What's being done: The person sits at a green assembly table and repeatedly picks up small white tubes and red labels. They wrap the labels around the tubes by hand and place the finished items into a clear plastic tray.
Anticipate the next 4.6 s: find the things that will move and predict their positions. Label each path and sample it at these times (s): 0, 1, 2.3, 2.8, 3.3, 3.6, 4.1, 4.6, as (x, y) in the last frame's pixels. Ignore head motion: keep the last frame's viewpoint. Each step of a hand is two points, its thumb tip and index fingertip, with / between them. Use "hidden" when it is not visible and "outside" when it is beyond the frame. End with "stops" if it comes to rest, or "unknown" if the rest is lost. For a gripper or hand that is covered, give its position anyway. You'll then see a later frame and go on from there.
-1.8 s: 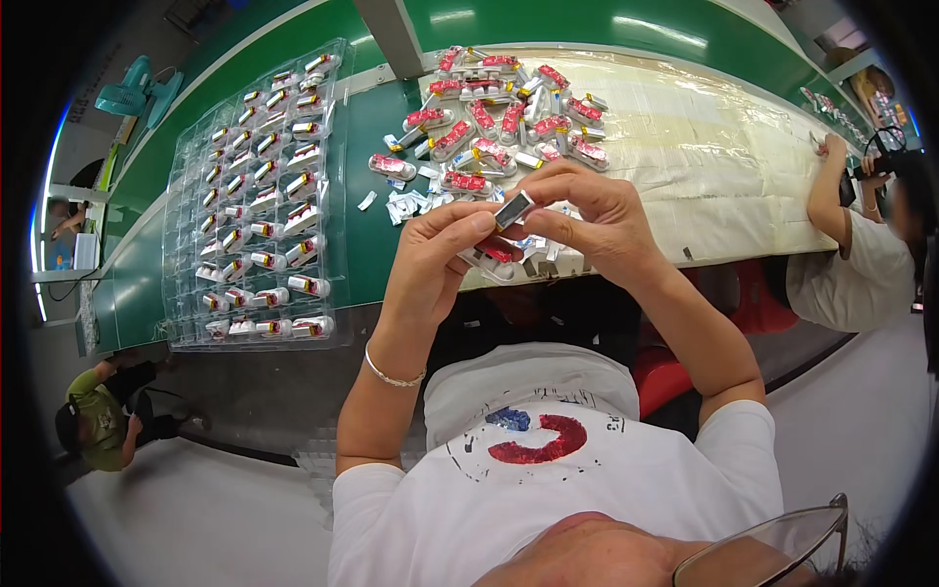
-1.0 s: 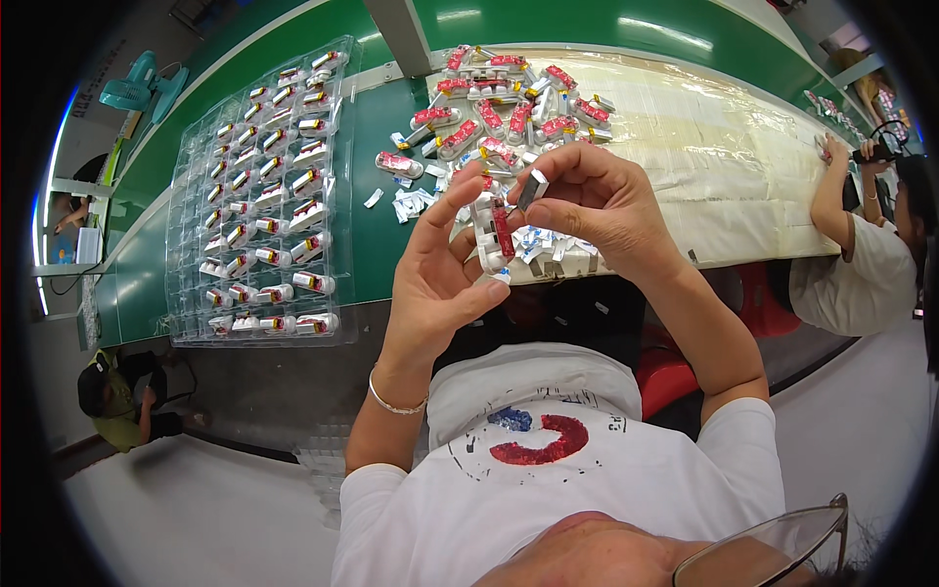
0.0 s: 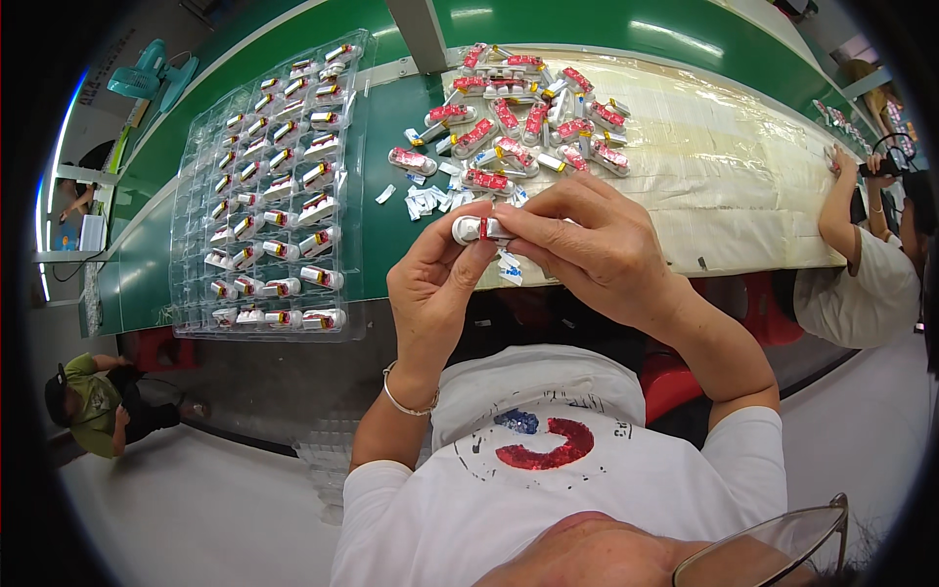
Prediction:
white module with red board and battery: (481, 229) (487, 234) (472, 211) (453, 226) (295, 154) (235, 108) (245, 103) hidden
left hand: (486, 245)/(481, 204) (484, 257)/(462, 204) (438, 211)/(451, 193) (462, 232)/(462, 210) (290, 168)/(281, 151) (225, 120)/(222, 111) (234, 106)/(232, 95) (411, 155)/(425, 142)
right hand: (523, 249)/(505, 215) (513, 261)/(509, 210) (498, 191)/(481, 191) (488, 221)/(478, 197) (445, 202)/(432, 183) (541, 158)/(527, 157) (598, 168)/(594, 153) (585, 181)/(592, 156)

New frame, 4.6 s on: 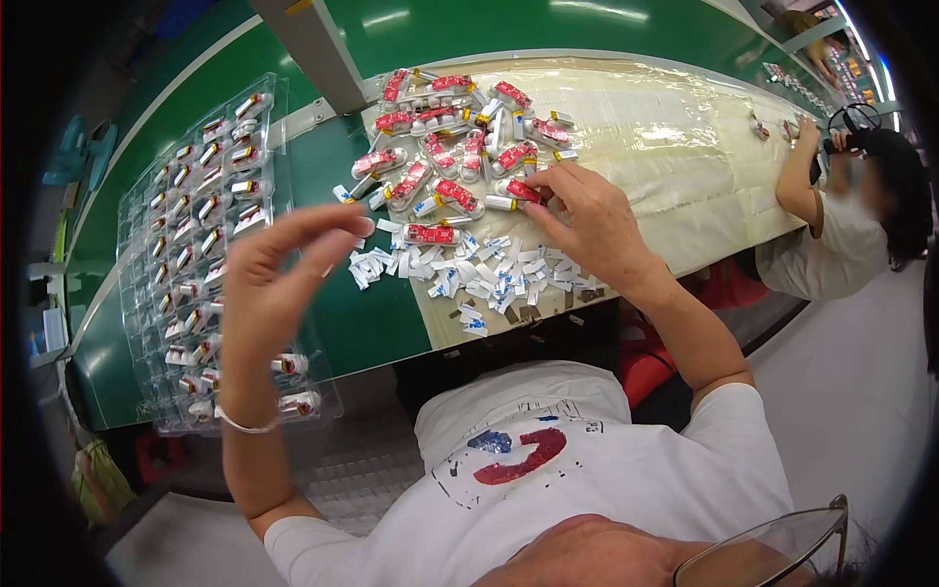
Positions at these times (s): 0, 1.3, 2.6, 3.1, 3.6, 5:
white module with red board and battery: (521, 191) (479, 314) (473, 298) (471, 305) (476, 288) (459, 292)
left hand: (345, 237)/(357, 215) (470, 286)/(493, 287) (471, 274)/(481, 272) (462, 283)/(483, 279) (478, 309)/(482, 253) (475, 326)/(464, 270)
right hand: (535, 211)/(540, 182) (527, 291)/(519, 288) (514, 289)/(528, 281) (544, 272)/(531, 263) (541, 277)/(526, 250) (508, 325)/(497, 299)

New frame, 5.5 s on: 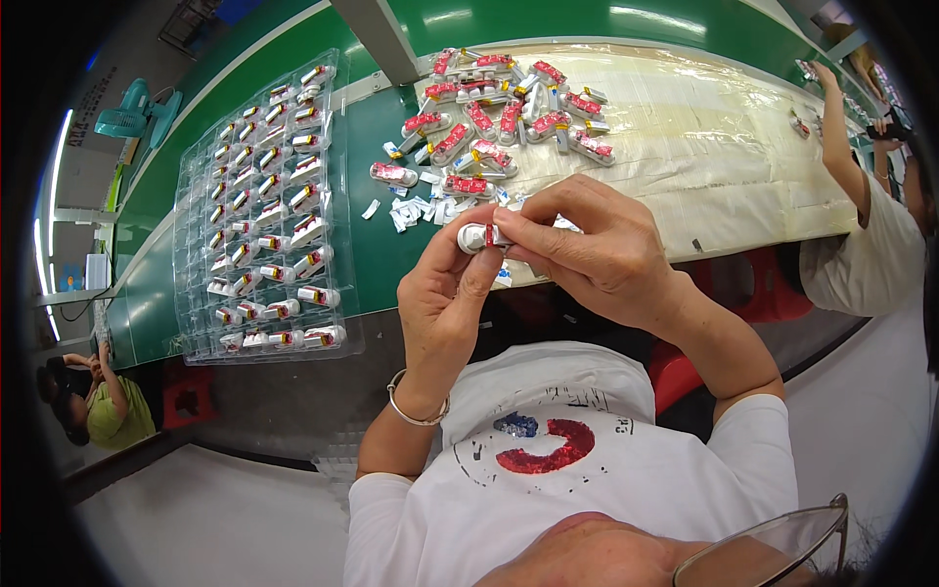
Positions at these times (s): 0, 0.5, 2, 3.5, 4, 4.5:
white module with red board and battery: (486, 236) (482, 231) (473, 211) (421, 236) (236, 199) (203, 215)
left hand: (492, 252)/(488, 208) (491, 243)/(480, 196) (432, 213)/(448, 189) (452, 242)/(448, 212) (225, 209)/(226, 199) (194, 223)/(193, 213)
right hand: (523, 254)/(504, 224) (517, 259)/(497, 222) (502, 211)/(485, 192) (471, 221)/(462, 197) (448, 191)/(437, 169) (592, 126)/(577, 115)

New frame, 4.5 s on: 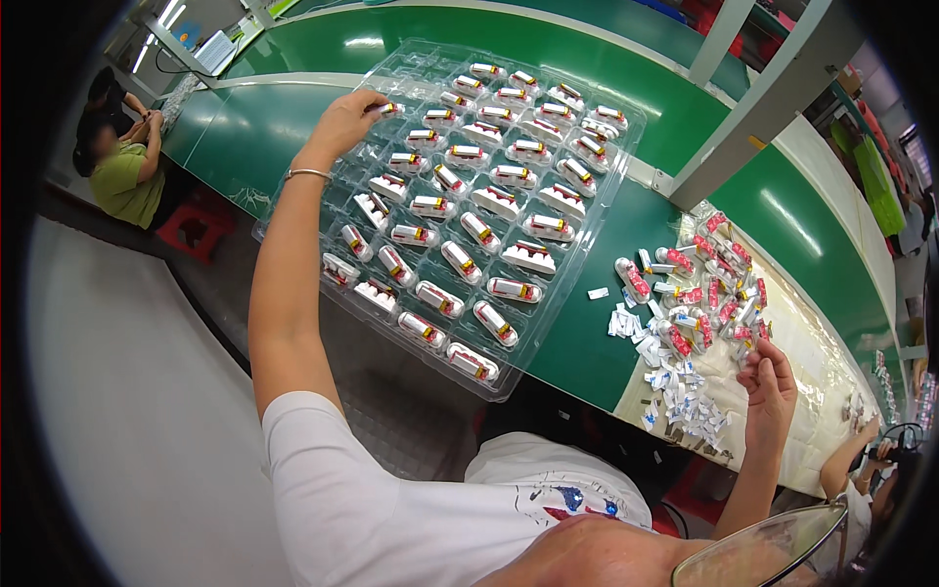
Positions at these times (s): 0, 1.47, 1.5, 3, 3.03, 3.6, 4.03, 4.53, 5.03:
white module with red board and battery: (386, 110) hidden hidden (503, 165) stops
white module with red board and battery: hidden (736, 369) (735, 374) (673, 401) (673, 401) (679, 396) (674, 395) (667, 397) (687, 384)
left hand: (377, 110)/(382, 101) (682, 359)/(679, 352) (697, 366)/(694, 359) (689, 369)/(688, 376) (689, 369)/(688, 375) (694, 365)/(691, 368) (687, 363)/(685, 366) (683, 366)/(689, 369) (697, 397)/(696, 358)
right hand: (765, 360)/(760, 342) (742, 384)/(766, 362) (735, 386)/(760, 363) (705, 403)/(713, 404) (704, 404)/(712, 404) (706, 400)/(715, 401) (707, 390)/(715, 390) (725, 395)/(718, 375) (740, 389)/(733, 366)

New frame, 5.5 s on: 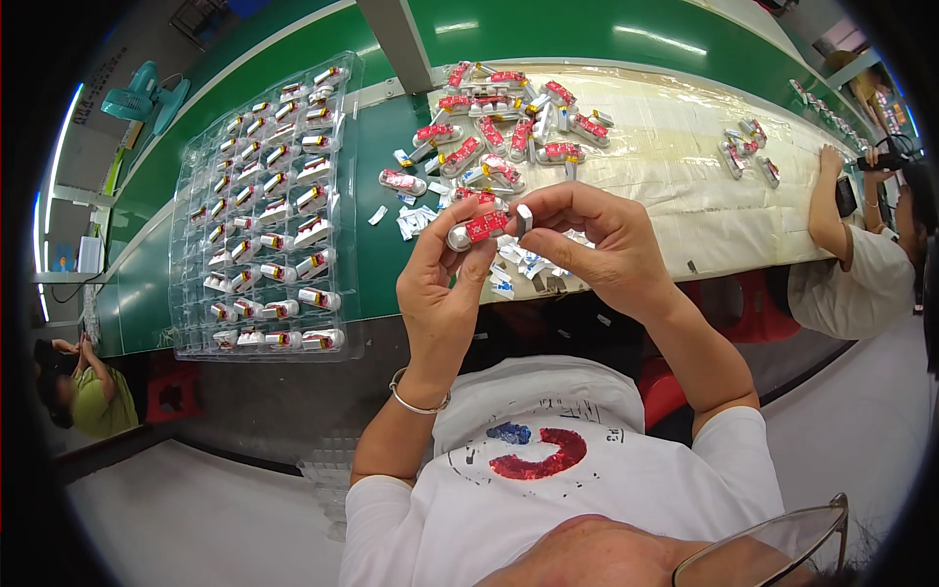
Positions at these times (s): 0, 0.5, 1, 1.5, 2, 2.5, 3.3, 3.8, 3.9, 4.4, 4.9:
white module with red board and battery: (480, 229) (485, 230) (479, 234) (467, 233) (485, 244) (479, 229) (483, 223) (484, 241) (486, 248) (476, 225) (483, 226)
left hand: (493, 244)/(474, 198) (495, 247)/(476, 208) (492, 249)/(472, 207) (487, 246)/(465, 201) (488, 268)/(458, 219) (468, 234)/(458, 204) (466, 231)/(466, 207) (478, 260)/(468, 232) (483, 265)/(470, 238) (461, 228)/(460, 209) (448, 221)/(459, 204)
right hand: (531, 245)/(520, 213) (523, 244)/(510, 216) (520, 249)/(502, 220) (516, 255)/(494, 219) (520, 272)/(514, 205) (505, 230)/(491, 206) (507, 229)/(497, 206) (507, 255)/(499, 224) (509, 266)/(500, 224) (501, 223)/(487, 209) (516, 213)/(498, 207)

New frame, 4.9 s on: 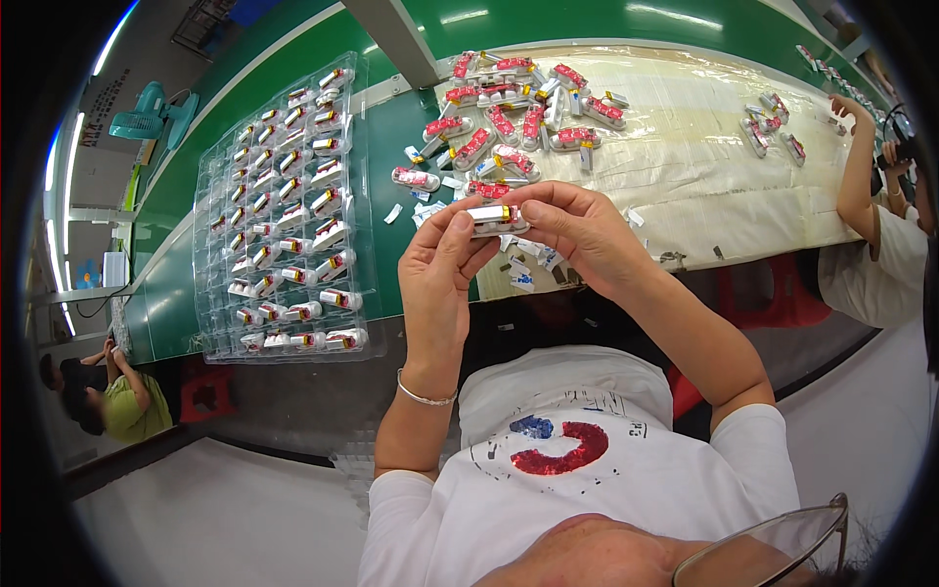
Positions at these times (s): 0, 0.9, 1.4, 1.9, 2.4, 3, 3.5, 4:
white module with red board and battery: (496, 220) (328, 226) (215, 240) (222, 249) (214, 255) hidden hidden hidden
white module with red board and battery: (605, 112) (605, 112) (605, 112) (605, 112) (604, 115) (575, 162) (558, 232) (545, 234)
left hand: (459, 218)/(471, 199) (333, 238)/(324, 214) (212, 244)/(211, 240) (217, 255)/(215, 246) (205, 256)/(201, 241) (577, 172)/(554, 104) (536, 206)/(554, 205) (533, 210)/(544, 212)
right hand: (529, 204)/(510, 199) (490, 209)/(476, 187) (592, 151)/(575, 142) (623, 131)/(619, 121) (621, 106)/(615, 91) (612, 154)/(597, 132) (584, 205)/(576, 193) (568, 211)/(575, 206)

